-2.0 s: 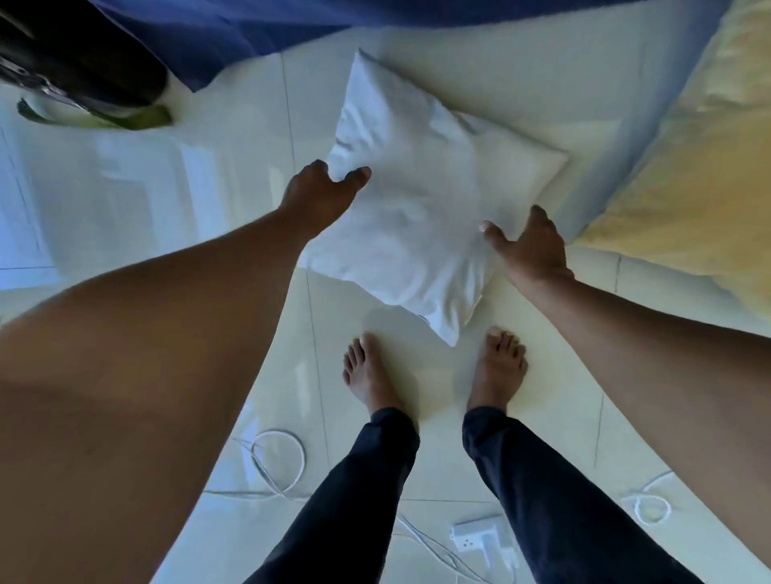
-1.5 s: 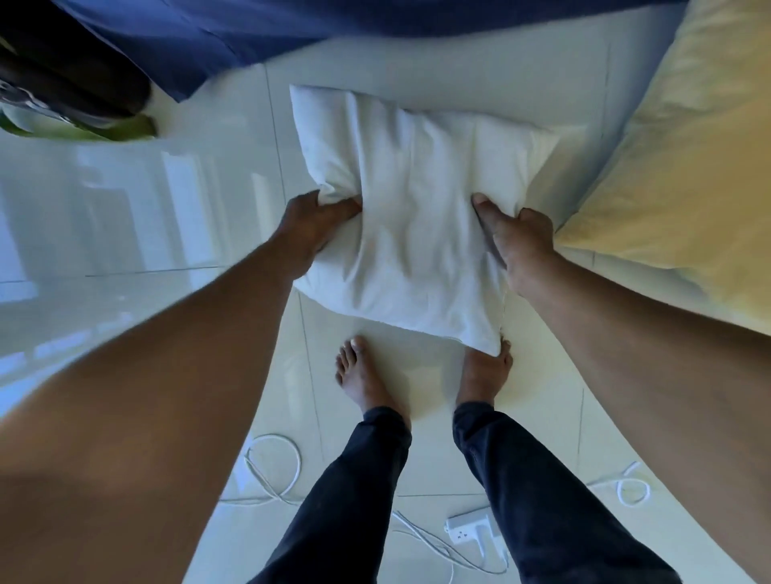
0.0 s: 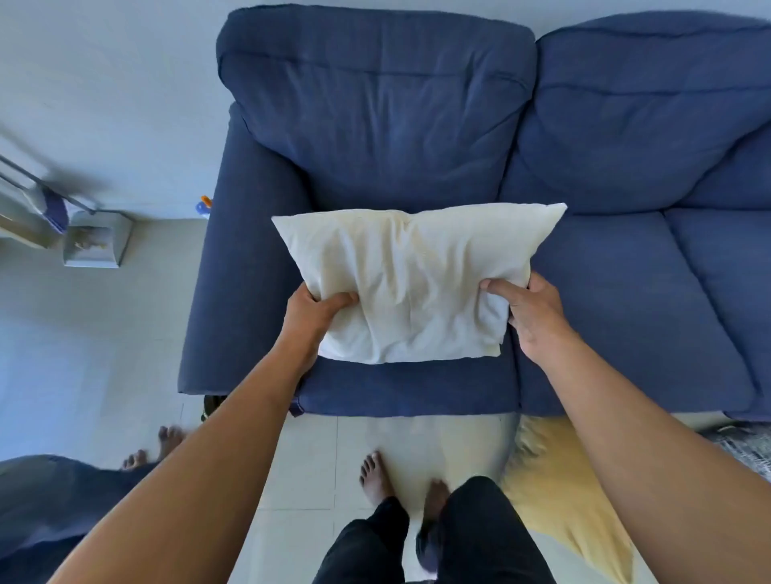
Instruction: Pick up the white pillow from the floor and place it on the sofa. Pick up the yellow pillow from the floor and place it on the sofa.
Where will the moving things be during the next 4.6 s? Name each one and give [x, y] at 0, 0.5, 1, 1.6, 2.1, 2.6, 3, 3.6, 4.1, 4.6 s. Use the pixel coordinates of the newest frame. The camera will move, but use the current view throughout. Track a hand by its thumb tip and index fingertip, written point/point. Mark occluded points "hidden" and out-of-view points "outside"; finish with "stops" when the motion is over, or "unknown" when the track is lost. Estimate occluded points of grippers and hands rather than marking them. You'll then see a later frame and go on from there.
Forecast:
white pillow: [417, 282] [415, 203] [405, 201] [407, 195] [390, 202] stops
yellow pillow: [571, 491] [571, 491] [571, 491] [571, 491] [571, 491] [571, 491] [571, 491] [571, 491] [576, 479] [627, 510]
left hand: [362, 289]/[341, 273] [375, 192]/[357, 186] [367, 184]/[352, 182] [386, 166]/[366, 161] [512, 257]/[498, 234] [697, 518]/[673, 457] [754, 548]/[732, 491] [659, 471]/[648, 449] [616, 446]/[595, 434] [650, 463]/[629, 463]
right hand: [480, 282]/[489, 267] [467, 180]/[476, 177] [446, 180]/[457, 183] [467, 169]/[467, 178] [585, 292]/[607, 298] outside outside [657, 541]/[656, 561] [616, 524]/[579, 542] [695, 560]/[672, 571]

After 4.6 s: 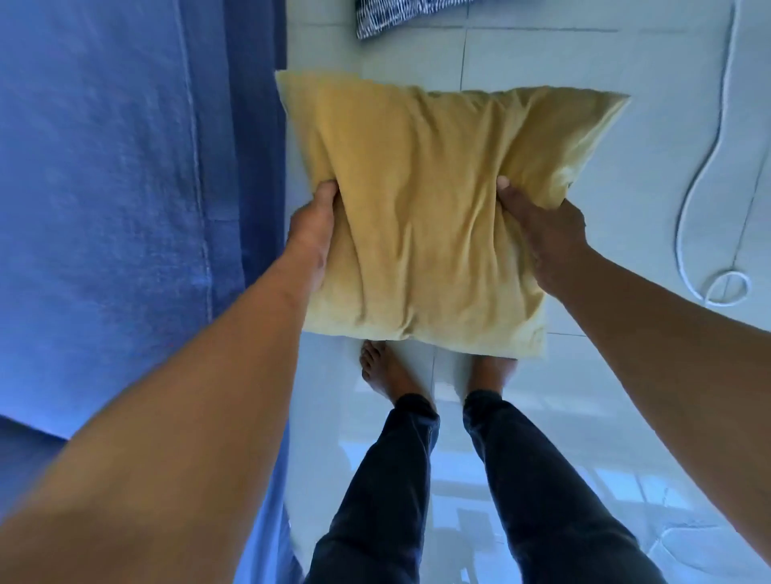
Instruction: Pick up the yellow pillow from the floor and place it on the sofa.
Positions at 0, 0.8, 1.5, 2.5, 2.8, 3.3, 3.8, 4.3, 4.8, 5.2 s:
yellow pillow: [431, 214] hidden outside outside outside outside outside outside outside outside

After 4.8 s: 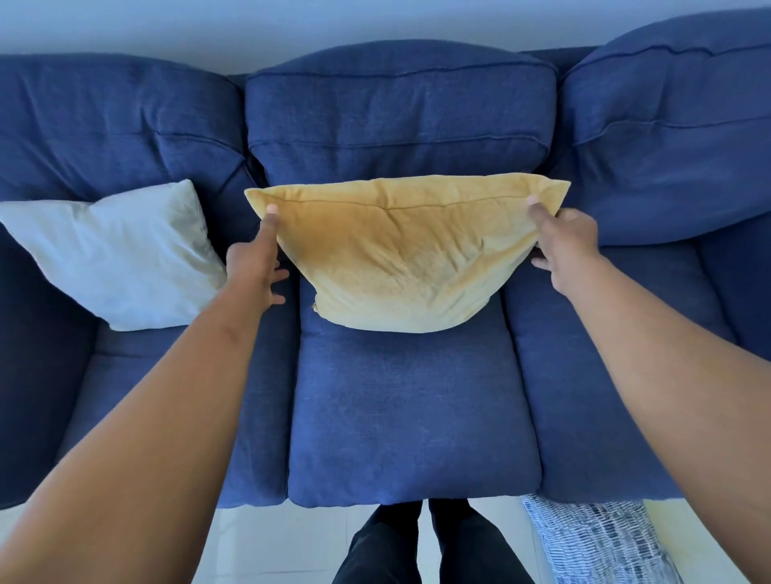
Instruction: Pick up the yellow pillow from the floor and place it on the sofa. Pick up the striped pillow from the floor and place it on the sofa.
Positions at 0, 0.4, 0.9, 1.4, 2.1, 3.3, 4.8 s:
yellow pillow: [405, 250] [376, 240] stops
black and white striped pillow: [600, 544] [600, 544] [600, 544] [600, 544] [600, 544] outside outside
left hand: [282, 212]/[280, 251] [407, 297]/[418, 322] [760, 538]/[714, 487] outside [675, 556]/[650, 530] outside [724, 308]/[703, 286]
right hand: [528, 197]/[530, 223] [571, 268]/[562, 285] outside outside outside outside outside

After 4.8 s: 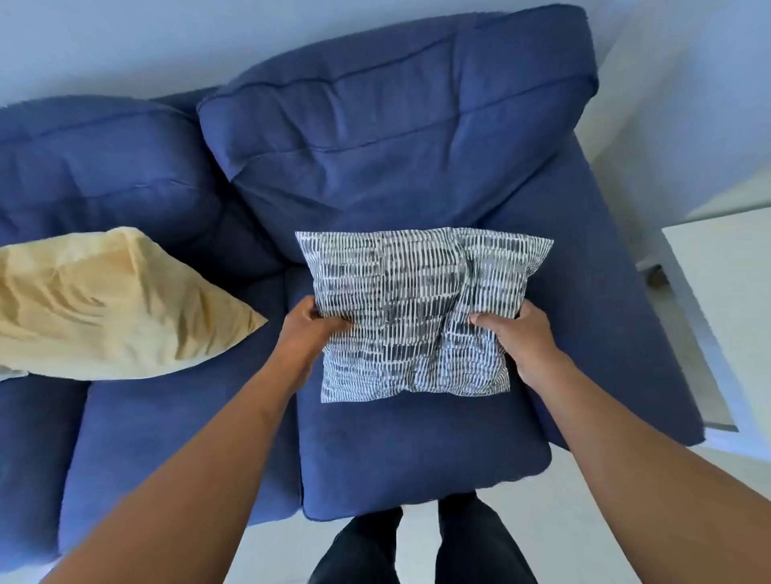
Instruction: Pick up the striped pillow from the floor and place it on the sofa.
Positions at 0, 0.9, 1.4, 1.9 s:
black and white striped pillow: [418, 313] [393, 241] [393, 237] [393, 230]
left hand: [346, 328]/[336, 307] [334, 221]/[303, 221] [327, 216]/[319, 220] [320, 180]/[315, 192]
right hand: [467, 310]/[489, 293] [446, 200]/[465, 195] [456, 201]/[469, 197] [466, 164]/[473, 175]

